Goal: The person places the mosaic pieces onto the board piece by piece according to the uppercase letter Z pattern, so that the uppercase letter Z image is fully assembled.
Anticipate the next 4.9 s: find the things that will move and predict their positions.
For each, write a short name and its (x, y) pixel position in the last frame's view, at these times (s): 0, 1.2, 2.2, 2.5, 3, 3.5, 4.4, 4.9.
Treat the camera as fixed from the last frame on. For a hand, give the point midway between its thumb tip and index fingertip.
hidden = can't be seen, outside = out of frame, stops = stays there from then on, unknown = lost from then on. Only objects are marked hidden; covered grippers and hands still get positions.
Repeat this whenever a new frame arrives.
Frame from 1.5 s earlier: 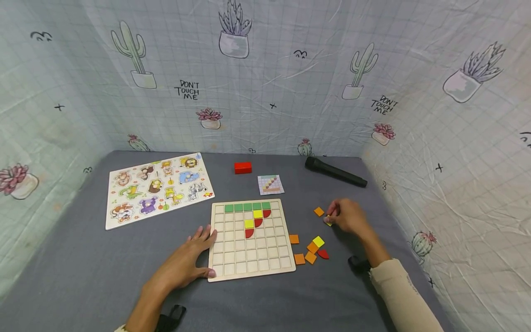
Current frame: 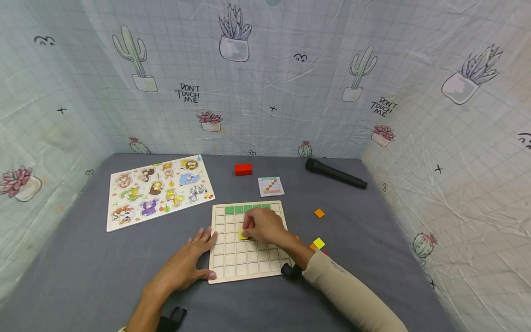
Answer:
red quarter-circle tile: (325, 254) (325, 254) (325, 254) (325, 254) (321, 252) (317, 250) (274, 238) (257, 244)
right hand: (242, 234) (281, 228) (315, 243) (314, 242) (317, 251) (314, 253) (271, 242) (253, 244)

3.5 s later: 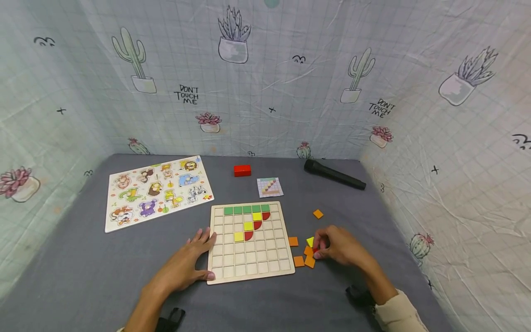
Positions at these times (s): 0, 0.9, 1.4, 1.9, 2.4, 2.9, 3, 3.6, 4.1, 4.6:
red quarter-circle tile: (316, 250) (273, 238) (257, 244) (242, 248) stops
right hand: (313, 253) (270, 242) (252, 244) (241, 247) (237, 247) (238, 249) (241, 248) (289, 240) (309, 245) (302, 238)

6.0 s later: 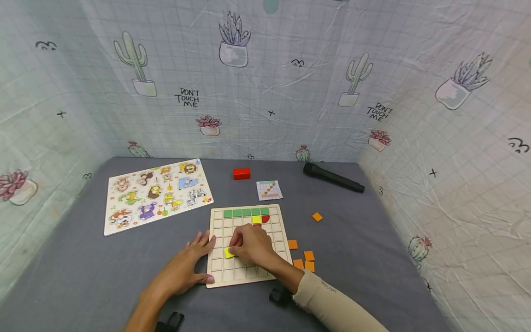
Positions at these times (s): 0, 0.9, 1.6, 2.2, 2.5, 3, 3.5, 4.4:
orange square tile: (292, 244) (292, 244) (292, 244) (293, 243) (290, 240) (258, 248) (233, 262) (228, 263)
right hand: (228, 250) (233, 251) (283, 240) (290, 244) (285, 239) (258, 248) (234, 262) (236, 259)

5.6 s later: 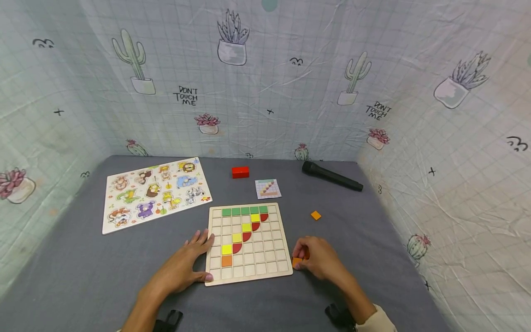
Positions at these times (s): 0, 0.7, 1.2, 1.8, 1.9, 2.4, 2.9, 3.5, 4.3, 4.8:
orange square tile: (296, 263) (277, 256) (246, 258) (237, 260) stops
orange square tile: (307, 255) (307, 255) (307, 255) (307, 255) (307, 255) (307, 255) (307, 255) (305, 257) (265, 254) (248, 258)
right hand: (293, 264) (272, 252) (245, 257) (236, 259) (236, 259) (270, 253) (304, 255) (302, 257) (264, 254) (247, 257)

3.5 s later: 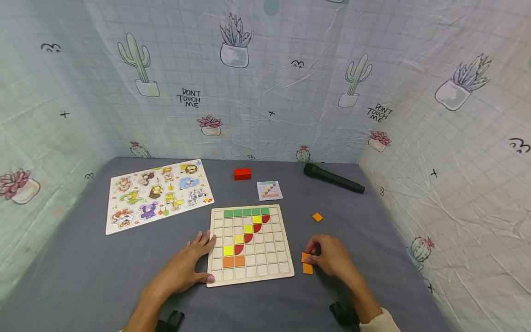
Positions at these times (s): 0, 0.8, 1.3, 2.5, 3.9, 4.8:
orange square tile: (306, 258) (267, 255) (249, 259) stops
orange square tile: (308, 269) (308, 269) (308, 269) (307, 268) (267, 255) (261, 258)
right hand: (304, 259) (265, 255) (249, 258) (300, 270) (265, 253) (260, 255)

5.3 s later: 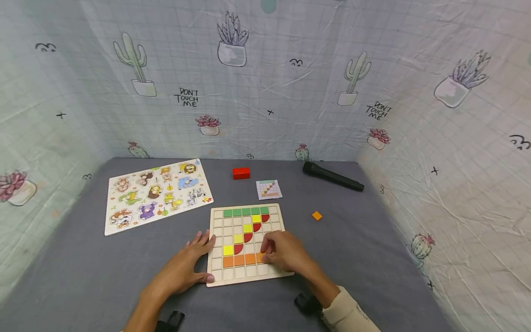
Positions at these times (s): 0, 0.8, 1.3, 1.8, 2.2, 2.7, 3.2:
orange square tile: (317, 216) (317, 216) (317, 216) (316, 216) (313, 218) (302, 223) (285, 238)
right hand: (261, 257) (303, 222) (315, 216) (314, 217) (315, 216) (302, 222) (285, 239)

